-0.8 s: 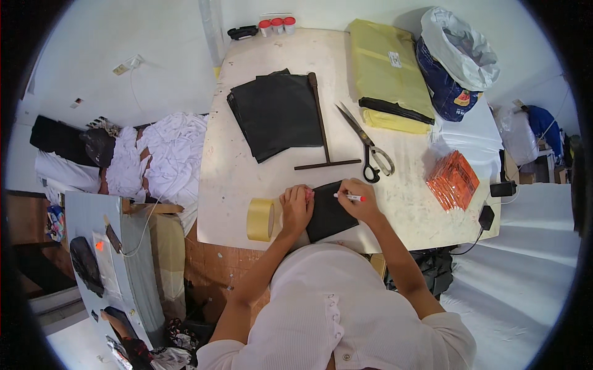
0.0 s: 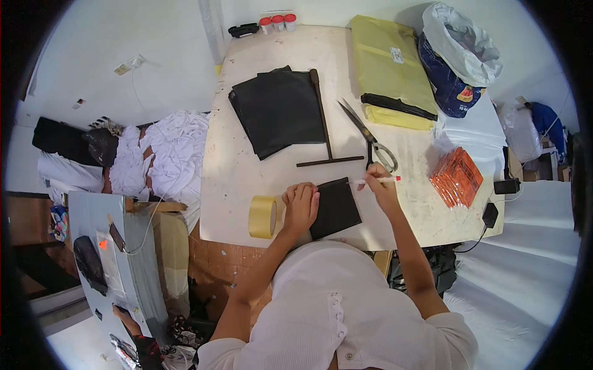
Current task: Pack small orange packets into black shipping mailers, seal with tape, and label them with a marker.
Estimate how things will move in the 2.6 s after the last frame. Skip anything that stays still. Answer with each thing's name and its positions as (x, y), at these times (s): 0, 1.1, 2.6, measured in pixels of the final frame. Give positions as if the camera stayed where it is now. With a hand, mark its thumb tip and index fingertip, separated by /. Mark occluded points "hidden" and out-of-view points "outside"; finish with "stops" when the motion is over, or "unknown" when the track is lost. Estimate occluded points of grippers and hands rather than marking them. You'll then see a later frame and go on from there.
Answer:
white marker with red cap: (380, 180) (391, 154) (424, 179)
left hand: (320, 196)/(316, 190) (327, 200)/(318, 186) (422, 238)/(437, 229)
right hand: (365, 175)/(369, 181) (382, 160)/(379, 158) unknown

